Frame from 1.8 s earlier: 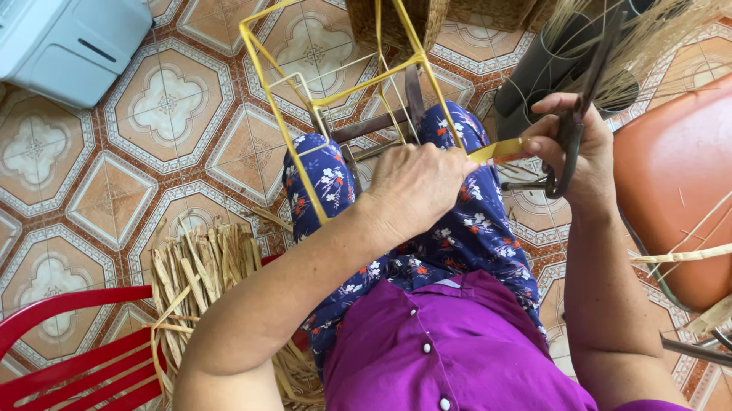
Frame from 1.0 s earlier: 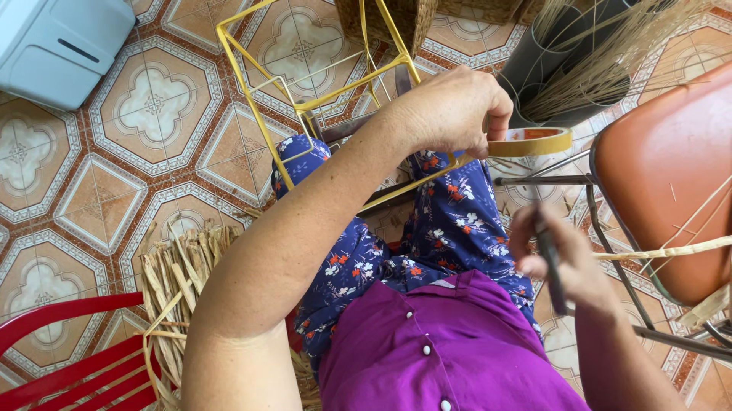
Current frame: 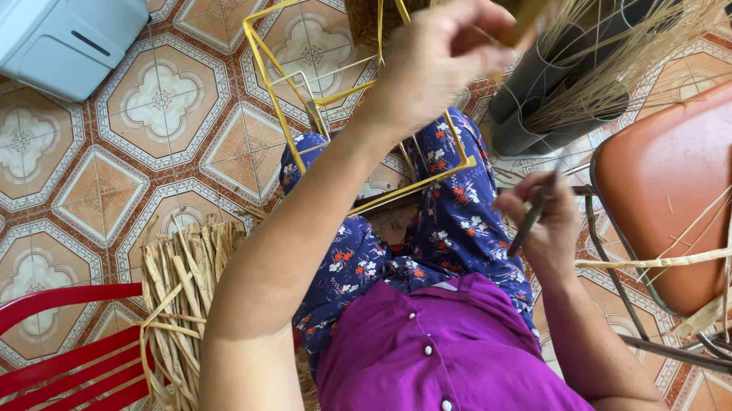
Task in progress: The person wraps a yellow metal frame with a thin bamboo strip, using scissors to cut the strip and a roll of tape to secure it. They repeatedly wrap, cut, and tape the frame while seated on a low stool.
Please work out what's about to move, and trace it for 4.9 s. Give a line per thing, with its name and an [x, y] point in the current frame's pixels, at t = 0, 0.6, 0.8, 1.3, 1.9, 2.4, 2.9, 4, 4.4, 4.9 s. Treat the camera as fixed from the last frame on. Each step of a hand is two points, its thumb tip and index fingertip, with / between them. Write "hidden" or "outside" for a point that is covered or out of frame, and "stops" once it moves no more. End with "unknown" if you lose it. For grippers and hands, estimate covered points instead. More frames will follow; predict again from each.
yellow wire box frame: [355, 87] [351, 93] [365, 91] [360, 87] [344, 88] [367, 66] [350, 61] [363, 66] [377, 63] [366, 59]
roll of yellow tape: [526, 23] [229, 175] [299, 193] [263, 104] [273, 98] [294, 93] [254, 80] [302, 132] [305, 128] [298, 122]
black-handled scissors: [542, 196] [500, 163] [473, 166] [466, 36] [411, 31] [466, 62] [473, 51] [482, 74] [503, 93] [495, 85]
left hand: [507, 54]/[513, 30] [260, 206]/[255, 197] [317, 215]/[314, 208] [289, 134]/[289, 129] [288, 111]/[289, 109] [301, 111]/[306, 107] [274, 99]/[277, 89] [316, 150]/[319, 147] [322, 150]/[323, 144] [319, 141]/[320, 133]
right hand: [502, 201]/[517, 187] [454, 176]/[464, 151] [442, 170]/[447, 155] [434, 40]/[435, 27] [391, 47]/[391, 35] [431, 81]/[437, 71] [437, 73]/[443, 59] [442, 95]/[453, 73] [455, 105]/[472, 88] [448, 94]/[463, 79]

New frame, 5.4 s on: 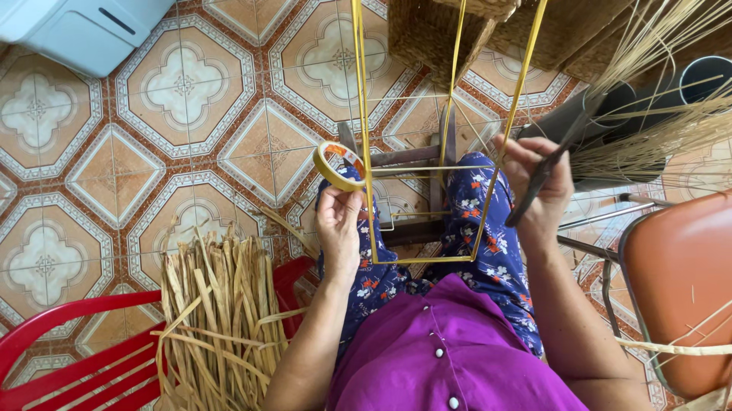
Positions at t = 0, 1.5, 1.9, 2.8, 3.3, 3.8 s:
yellow wire box frame: [429, 120] [426, 127] [421, 132] [413, 130] [417, 127] [408, 132]
roll of yellow tape: [341, 166] [415, 186] [548, 184] [541, 171] [521, 160] [520, 167]
black-handled scissors: [558, 154] [476, 169] [601, 165] [592, 164] [567, 152] [567, 152]
left hand: [356, 192]/[355, 188] [365, 173]/[353, 167] [358, 172]/[348, 166] [356, 172]/[344, 170] [359, 165]/[349, 151] [378, 168]/[375, 166]
right hand: [513, 160]/[529, 144] [444, 197]/[437, 167] [560, 203]/[565, 156] [547, 189]/[564, 150] [529, 175]/[544, 138] [526, 178]/[540, 139]

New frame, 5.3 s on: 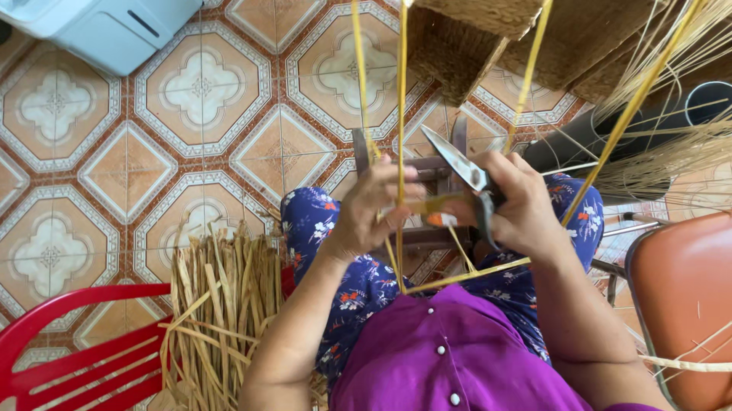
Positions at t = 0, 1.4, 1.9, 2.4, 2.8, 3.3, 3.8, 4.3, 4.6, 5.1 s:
yellow wire box frame: [475, 126] [412, 139] [412, 142] [406, 145] [403, 145] [394, 141] [401, 152] [451, 151] [424, 157] [420, 156]
roll of yellow tape: [448, 205] [560, 140] [540, 151] [538, 155] [539, 159] [527, 178] [514, 201] [441, 217] [471, 215] [529, 211]
black-handled scissors: [475, 180] [596, 122] [567, 138] [563, 148] [557, 156] [547, 158] [553, 183] [461, 213] [433, 216] [601, 215]
left hand: [410, 213]/[412, 203] [339, 197]/[341, 202] [350, 200]/[347, 193] [367, 200]/[344, 200] [447, 195]/[458, 173] [500, 171]/[498, 149] [509, 227]/[473, 229] [417, 215]/[415, 208] [381, 222]/[384, 211] [367, 212]/[370, 210]
right hand: [444, 213]/[461, 181] [550, 146]/[577, 125] [532, 152]/[540, 121] [524, 157]/[535, 122] [520, 161]/[532, 130] [520, 170]/[541, 127] [524, 227]/[515, 166] [433, 238]/[466, 191] [419, 244]/[426, 196] [567, 246]/[566, 194]

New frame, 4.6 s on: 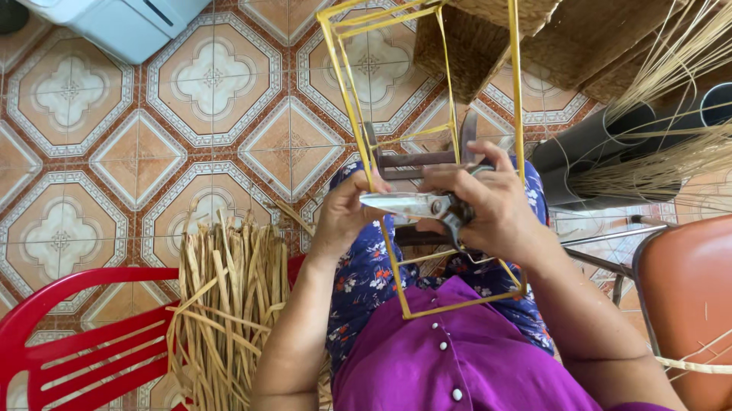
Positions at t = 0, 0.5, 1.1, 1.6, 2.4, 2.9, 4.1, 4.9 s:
yellow wire box frame: [429, 148] [425, 149] [408, 154] [401, 149] [392, 148] [397, 156] [385, 152] [393, 142]
roll of yellow tape: [475, 206] [533, 202] [544, 164] [505, 167] [485, 189] [519, 177] [524, 141] [511, 16]
black-handled scissors: [437, 207] [604, 203] [585, 138] [555, 148] [538, 184] [582, 167] [520, 229] [563, 157]
left hand: [385, 213]/[388, 202] [371, 203]/[374, 202] [362, 200]/[357, 194] [370, 205]/[370, 197] [429, 179]/[431, 152] [469, 167]/[460, 171] [483, 148]/[496, 143] [494, 54]/[498, 35]
right hand: [423, 234]/[431, 186] [571, 237]/[571, 185] [545, 176]/[556, 136] [513, 181]/[522, 144] [490, 197]/[503, 177] [518, 187]/[533, 158] [494, 263]/[497, 239] [495, 166]/[517, 157]

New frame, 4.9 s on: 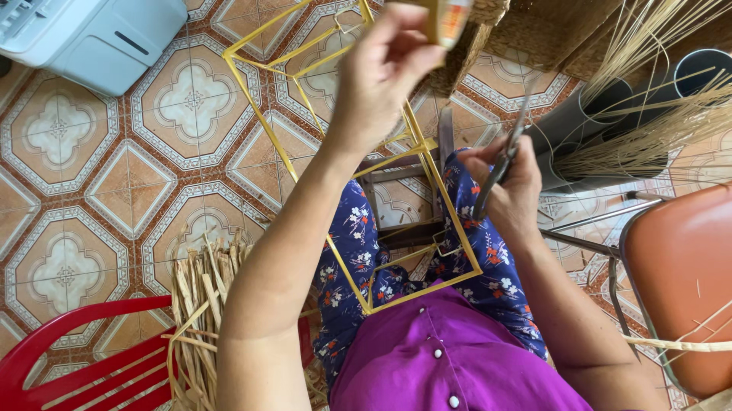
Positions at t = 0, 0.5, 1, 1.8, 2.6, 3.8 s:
yellow wire box frame: [355, 151] [355, 151] [382, 155] [400, 157] [406, 156] [434, 146]
roll of yellow tape: [448, 18] [278, 133] [287, 174] [331, 153] [334, 151] [329, 130]
black-handled scissors: [507, 154] [442, 122] [507, 164] outside [731, 254] [730, 268]
left hand: [439, 57]/[439, 38] [306, 177]/[294, 166] [313, 193]/[310, 183] [354, 182]/[347, 181] [358, 182]/[351, 181] [355, 160]/[352, 155]
right hand: [462, 164]/[484, 153] [427, 149]/[424, 117] [470, 178]/[463, 158] [692, 249]/outside [691, 231]/[716, 221] [515, 185]/[510, 172]

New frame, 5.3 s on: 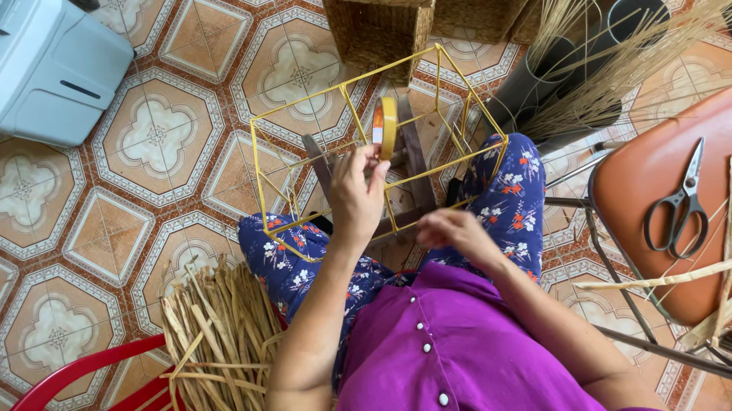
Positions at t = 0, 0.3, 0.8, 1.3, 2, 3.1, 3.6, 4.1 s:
yellow wire box frame: [372, 148] [372, 148] [372, 148] [372, 149] [275, 117] [230, 124] [301, 133] [359, 146]
roll of yellow tape: [384, 128] [477, 201] [637, 186] [702, 223] hidden hidden hidden hidden
low dark wooden stool: [375, 177] [375, 177] [375, 177] [375, 177] [370, 179] [346, 162] [366, 162] [362, 175]
left hand: [390, 165]/[383, 151] [439, 222]/[442, 197] [385, 186]/[382, 166] [272, 211]/[256, 202] [161, 245]/[181, 226] [93, 310]/[121, 284] [160, 286]/[183, 267] [256, 246]/[267, 235]
right hand: [434, 215]/[422, 220] [499, 182]/[484, 166] [670, 176]/[652, 171] [687, 198]/[689, 203] [397, 233]/[396, 207] [393, 141]/[391, 145] [394, 134]/[407, 133] [530, 86]/[490, 88]

